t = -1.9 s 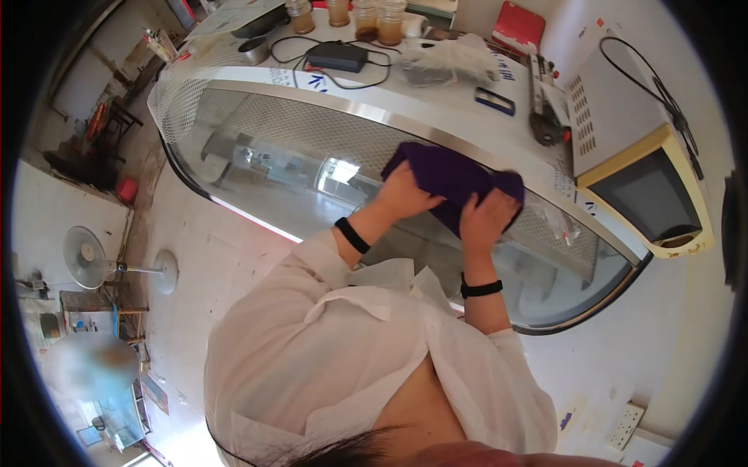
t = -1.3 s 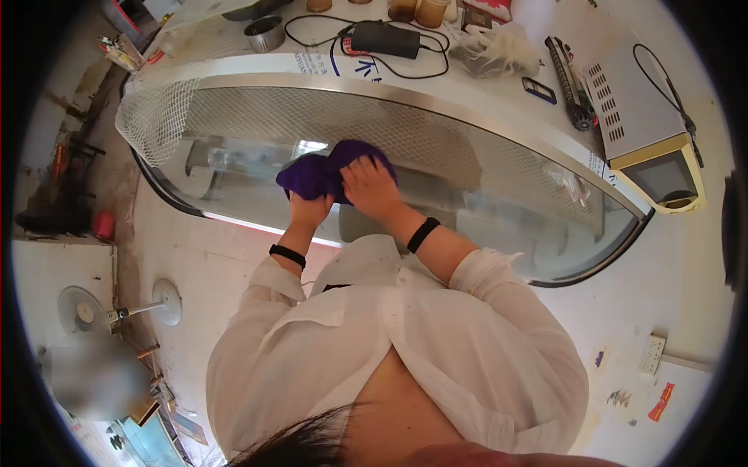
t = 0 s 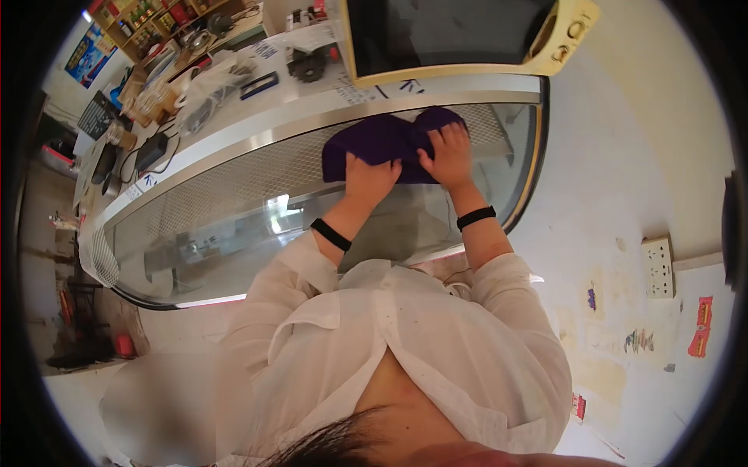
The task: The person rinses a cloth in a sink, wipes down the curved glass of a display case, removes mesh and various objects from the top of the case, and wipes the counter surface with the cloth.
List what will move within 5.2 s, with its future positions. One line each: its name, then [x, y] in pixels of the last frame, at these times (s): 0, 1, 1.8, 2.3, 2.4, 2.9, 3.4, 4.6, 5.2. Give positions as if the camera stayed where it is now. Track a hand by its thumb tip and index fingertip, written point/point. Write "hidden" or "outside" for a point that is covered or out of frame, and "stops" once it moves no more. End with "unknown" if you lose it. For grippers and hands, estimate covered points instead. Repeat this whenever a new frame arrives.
purple cloth: [395, 142] [488, 186] [428, 257] [446, 203] [430, 180] [323, 192] [332, 256] [411, 232] [309, 173]
left hand: [396, 157]/[392, 138] [492, 196]/[503, 187] [420, 263]/[420, 261] [426, 226]/[422, 220] [412, 212]/[410, 200] [314, 218]/[311, 200] [323, 271]/[319, 260] [369, 254]/[371, 247] [283, 208]/[269, 194]
right hand: [420, 148]/[429, 127] [499, 196]/[515, 185] [434, 254]/[451, 249] [465, 192]/[486, 178] [449, 172]/[475, 154] [347, 178]/[366, 156] [352, 251]/[367, 235] [440, 220]/[480, 200] [335, 149]/[382, 118]

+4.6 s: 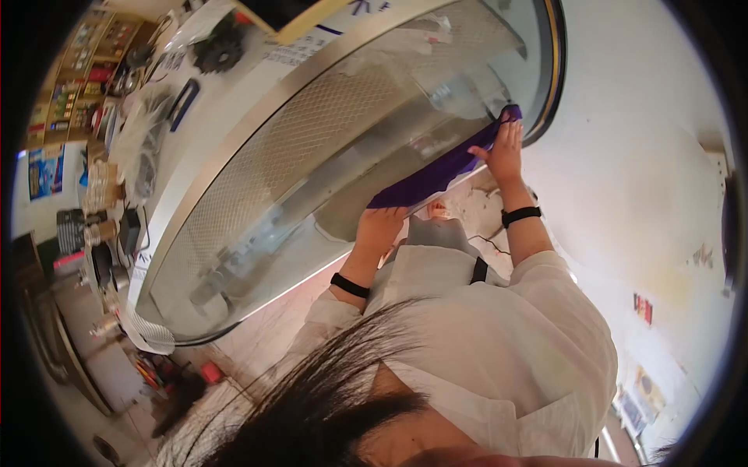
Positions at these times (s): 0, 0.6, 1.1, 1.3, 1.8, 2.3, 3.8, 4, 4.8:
purple cloth: [438, 173] [289, 169] [253, 252] [286, 262] [352, 256] [385, 233] [208, 305] [235, 308] [301, 284]
left hand: [400, 214]/[400, 206] [282, 216]/[260, 207] [264, 265]/[239, 264] [291, 277]/[270, 272] [329, 293]/[323, 279] [360, 272]/[352, 250] [235, 315]/[212, 312] [259, 316]/[240, 308] [303, 338]/[300, 329]
right hand: [467, 147]/[506, 111] [305, 127]/[346, 63] [270, 250]/[256, 223] [310, 261]/[298, 239] [405, 250]/[397, 232] [431, 221]/[428, 203] [189, 304]/[175, 293] [224, 314]/[211, 310] [306, 285]/[298, 281]

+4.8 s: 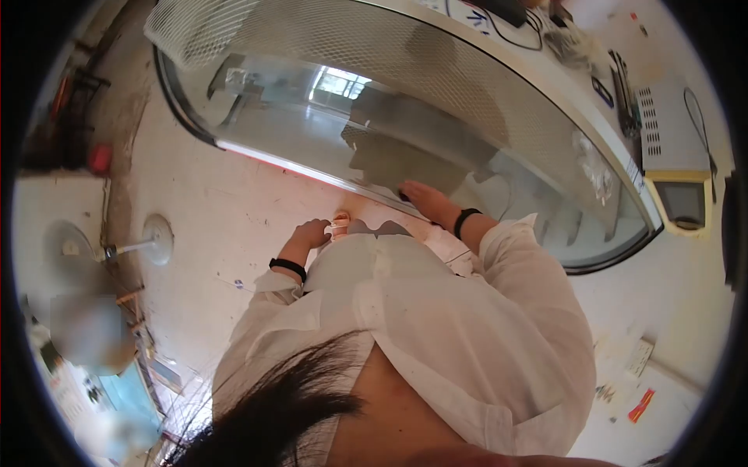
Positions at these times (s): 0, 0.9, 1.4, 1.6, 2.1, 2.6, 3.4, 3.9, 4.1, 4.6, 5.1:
purple cloth: [404, 195] [400, 181] [424, 182] [436, 203] [559, 222] [460, 156] [399, 18] outside outside stops
white plastic mesh sheet: [199, 26] [199, 26] [199, 26] [199, 26] [199, 26] [199, 26] [199, 26] [199, 26] [202, 19] [193, 18] [182, 19]
left hand: [329, 234]/[328, 221] [343, 200]/[348, 176] [404, 188]/[411, 167] [434, 202]/[439, 177] [401, 220]/[414, 206] [311, 203]/[323, 192] [189, 170]/[197, 157] [179, 101]/[186, 84] [171, 55]/[186, 47] [164, 44]/[175, 40] [156, 47]/[162, 40]
right hand: [411, 201]/[402, 189] [423, 173]/[426, 161] [454, 196]/[463, 181] [444, 215]/[470, 192] [558, 220]/[569, 229] [429, 146]/[467, 144] [386, 16]/[422, 6] [259, 8]/outside [261, 11]/outside stops

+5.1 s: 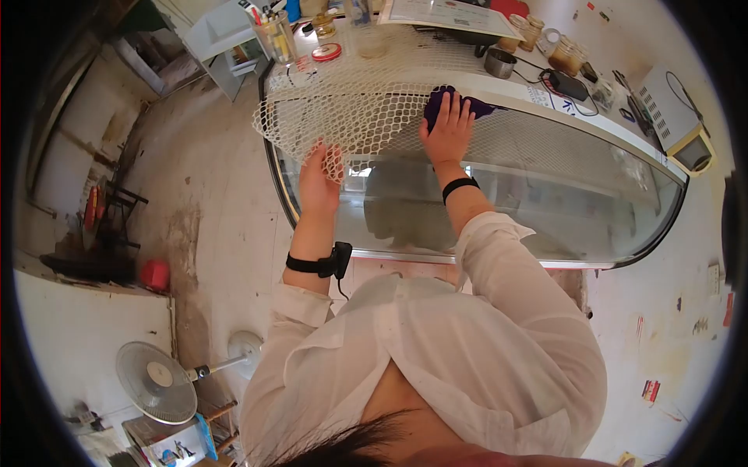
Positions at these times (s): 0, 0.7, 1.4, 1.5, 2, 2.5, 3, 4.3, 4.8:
purple cloth: [452, 107] [453, 109] [462, 99] [447, 88] [371, 63] [337, 52] [348, 67] [367, 66] [314, 114]
white plastic mesh sheet: [341, 117] [346, 112] [351, 118] [347, 117] [337, 130] [342, 128] [351, 127] [343, 140] [362, 117]
round red lid: [326, 51] [326, 51] [326, 51] [326, 51] [326, 51] [326, 51] [321, 55] [346, 44] [299, 110]
small clear glass jar: [370, 41] [370, 41] [370, 41] [370, 41] [349, 46] hidden hidden [305, 40] [305, 40]
left hand: [322, 145]/[323, 138] [303, 138]/[309, 128] [308, 154]/[316, 144] [312, 160]/[317, 148] [312, 166]/[319, 163] [311, 173]/[328, 167] [310, 155]/[325, 159] [295, 167]/[308, 160] [282, 142]/[312, 143]
right hand: [427, 117]/[447, 90] [434, 119]/[450, 94] [463, 83]/[464, 63] [437, 66]/[432, 40] [346, 41]/[350, 37] [309, 38]/[311, 33] [306, 63]/[326, 42] [333, 49]/[349, 37] [309, 117]/[288, 76]

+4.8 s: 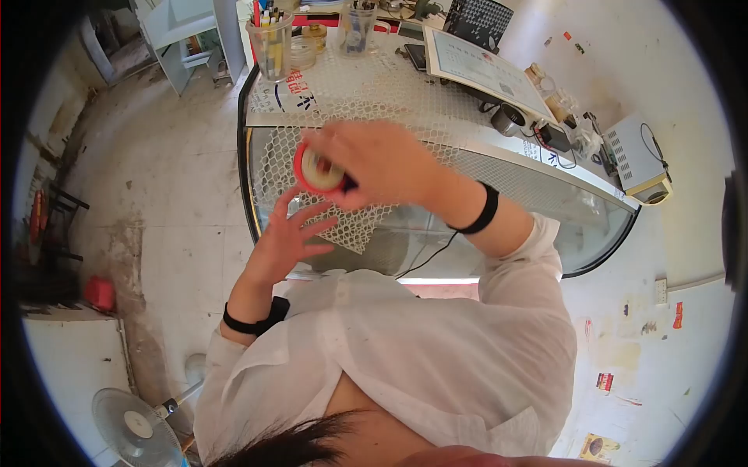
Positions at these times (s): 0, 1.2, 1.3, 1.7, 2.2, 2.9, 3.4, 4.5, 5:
purple cloth: [348, 183] [345, 207] [351, 208] [391, 205] [375, 202] [353, 194] [344, 195] [337, 184] [367, 168]
round red lid: [320, 168] [317, 237] [324, 236] [368, 234] [363, 230] [333, 220] [322, 225] [321, 202] [370, 195]
framed certificate: [485, 70] [591, 108] [627, 129] [593, 145] stops
small metal cup: [507, 119] [507, 119] [507, 119] [507, 119] [507, 119] [533, 118] stops
round black metal burner stand: hidden [478, 74] [478, 74] [478, 74] [478, 74] [478, 74] [478, 74] [565, 136] [546, 171]
left hand: [298, 210]/[325, 203] [316, 227]/[329, 214] [322, 226]/[335, 213] [369, 224]/[378, 211] [366, 218]/[371, 206] [334, 206]/[345, 196] [322, 213]/[334, 204] [325, 196]/[332, 185] [384, 197]/[381, 173]
right hand: [337, 182]/[317, 124] [618, 138]/[616, 143] [632, 160]/[627, 162] [604, 155]/[600, 156] [591, 153]/[596, 159] [529, 118]/[543, 118] [514, 92]/[497, 96] [575, 163]/[560, 145] [558, 210]/[543, 189]

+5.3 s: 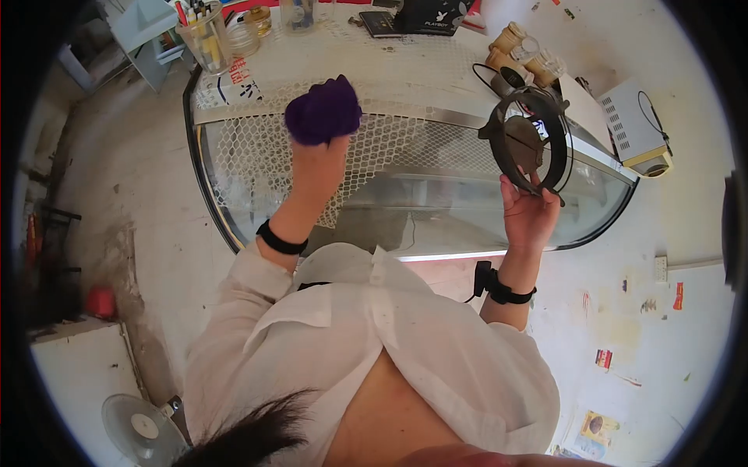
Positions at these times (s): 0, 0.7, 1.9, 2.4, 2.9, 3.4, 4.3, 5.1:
purple cloth: [323, 112] [337, 120] [357, 119] [354, 120] [353, 122] [357, 116] [346, 124] [345, 143]
white plastic mesh sheet: [306, 152] [303, 138] [300, 145] [298, 151] [298, 147] [304, 145] [311, 150] [325, 159]
left hand: [345, 137]/[345, 114] [376, 157]/[361, 130] [383, 143]/[375, 126] [379, 149]/[372, 138] [379, 147]/[372, 129] [381, 147]/[375, 124] [373, 167]/[368, 141] [379, 194]/[375, 169]

